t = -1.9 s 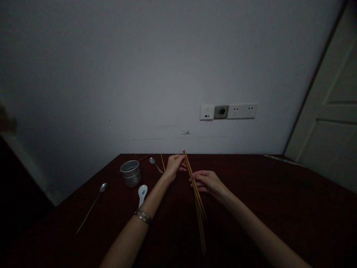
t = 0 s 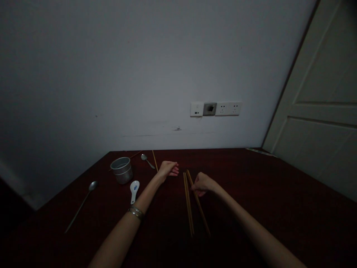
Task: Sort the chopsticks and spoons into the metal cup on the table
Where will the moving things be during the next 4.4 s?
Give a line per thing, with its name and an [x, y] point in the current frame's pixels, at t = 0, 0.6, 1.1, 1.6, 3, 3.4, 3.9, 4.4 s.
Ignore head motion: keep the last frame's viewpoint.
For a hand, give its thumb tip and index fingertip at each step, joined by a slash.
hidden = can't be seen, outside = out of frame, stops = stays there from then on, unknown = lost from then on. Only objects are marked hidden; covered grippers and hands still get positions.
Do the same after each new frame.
left hand: [178, 163]/[178, 166] [179, 165]/[179, 168] [178, 165]/[178, 169] [177, 166]/[178, 169] [142, 127]/[146, 128] [119, 143]/[120, 144] [123, 163]/[122, 164] [124, 163]/[122, 165]
right hand: [192, 191]/[194, 190] [193, 194]/[196, 192] [191, 194]/[196, 192] [190, 193]/[194, 194] [179, 173]/[183, 176] [159, 158]/[159, 160] [153, 160]/[155, 159] [154, 163]/[155, 161]

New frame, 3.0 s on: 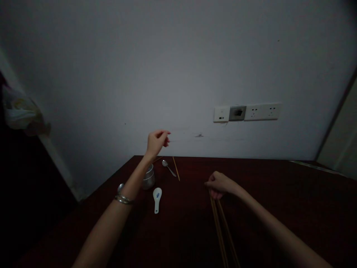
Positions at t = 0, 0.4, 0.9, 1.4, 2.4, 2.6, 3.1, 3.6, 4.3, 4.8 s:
brown wooden chopstick: [155, 161] [155, 161] [155, 161] [153, 161] [186, 142] [209, 161] [221, 173] [221, 176] [221, 180] [212, 185]
light wooden chopstick: [176, 168] [176, 168] [176, 169] [176, 170] [214, 161] [223, 168] [223, 173] [222, 176] [222, 180] [214, 185]
left hand: [167, 134]/[170, 135] [143, 148]/[144, 149] [145, 168]/[145, 168] [147, 167]/[145, 169] [184, 148]/[185, 148] [208, 167]/[208, 167] [222, 180]/[221, 181] [223, 183]/[221, 183] [220, 178]/[219, 182] [209, 167]/[209, 171]
right hand: [204, 184]/[209, 189] [181, 165]/[181, 167] [175, 167]/[176, 166] [175, 169]/[176, 168] [213, 160]/[212, 159] [222, 168]/[221, 167] [222, 173]/[223, 172] [221, 175]/[222, 174] [219, 176]/[220, 177] [211, 183]/[211, 184]

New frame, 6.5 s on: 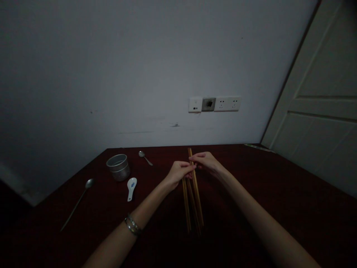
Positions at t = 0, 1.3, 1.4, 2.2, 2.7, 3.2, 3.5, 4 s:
brown wooden chopstick: [195, 185] [200, 201] stops
light wooden chopstick: [197, 185] [202, 201] stops
left hand: [198, 166]/[196, 171] [177, 162]/[180, 167] [177, 162]/[179, 167] [176, 163]/[178, 168] [176, 163]/[178, 169] [175, 164]/[178, 169] [175, 161]/[178, 166] [146, 142]/[149, 143]
right hand: [189, 158]/[191, 162] [192, 176]/[195, 177] [192, 177]/[195, 177] [193, 178]/[196, 178] [192, 178]/[195, 176] [203, 166]/[204, 171] stops

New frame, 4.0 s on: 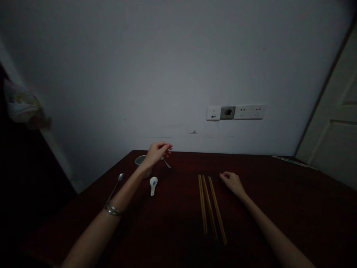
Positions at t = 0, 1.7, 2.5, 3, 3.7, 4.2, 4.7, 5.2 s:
long metal spoon: [114, 188] hidden [191, 158] [193, 157] [211, 152] [223, 177] [221, 186] [221, 193]
right hand: [220, 174]/[222, 181] [220, 175]/[222, 181] [206, 164]/[202, 162] [201, 171]/[197, 162] [215, 154]/[212, 151] [221, 162]/[221, 163] [216, 172]/[218, 173] [216, 180]/[218, 182]

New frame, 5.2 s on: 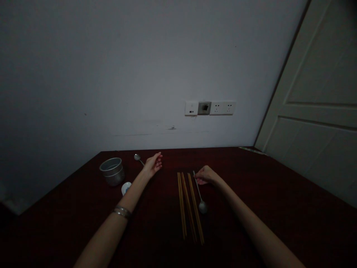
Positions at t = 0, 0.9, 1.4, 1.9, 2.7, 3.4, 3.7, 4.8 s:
left hand: [162, 153]/[162, 156] [161, 154]/[161, 157] [160, 155]/[161, 158] [160, 155]/[161, 159] [160, 157]/[161, 160] [151, 156]/[154, 157] [121, 189]/[129, 188] [122, 204]/[123, 206]
right hand: [194, 177]/[196, 179] [193, 180]/[197, 180] [188, 175]/[193, 180] [184, 183]/[187, 183] [184, 182]/[187, 182] [199, 154]/[203, 163] stops

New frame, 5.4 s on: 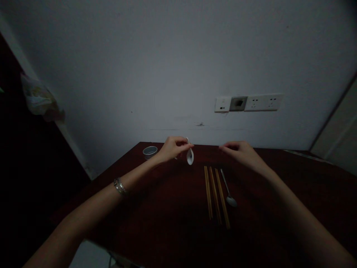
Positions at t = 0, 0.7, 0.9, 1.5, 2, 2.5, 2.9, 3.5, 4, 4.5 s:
white ceramic spoon: [190, 153] [217, 152] [217, 154] [234, 174] [235, 180] [237, 189] [238, 190] [238, 189] [234, 184] [232, 183]
left hand: [192, 147]/[191, 150] [223, 138]/[220, 144] [222, 141]/[220, 146] [203, 143]/[203, 149] [195, 151]/[196, 156] [194, 154]/[196, 158] [194, 155]/[195, 160] stops
right hand: [220, 148]/[220, 152] [220, 146]/[217, 146] [219, 147]/[216, 147] [232, 167]/[234, 168] [232, 175]/[235, 175] [233, 181]/[236, 181] [234, 182]/[237, 182] [233, 181]/[238, 182] [230, 177]/[235, 179] [228, 176]/[235, 179]

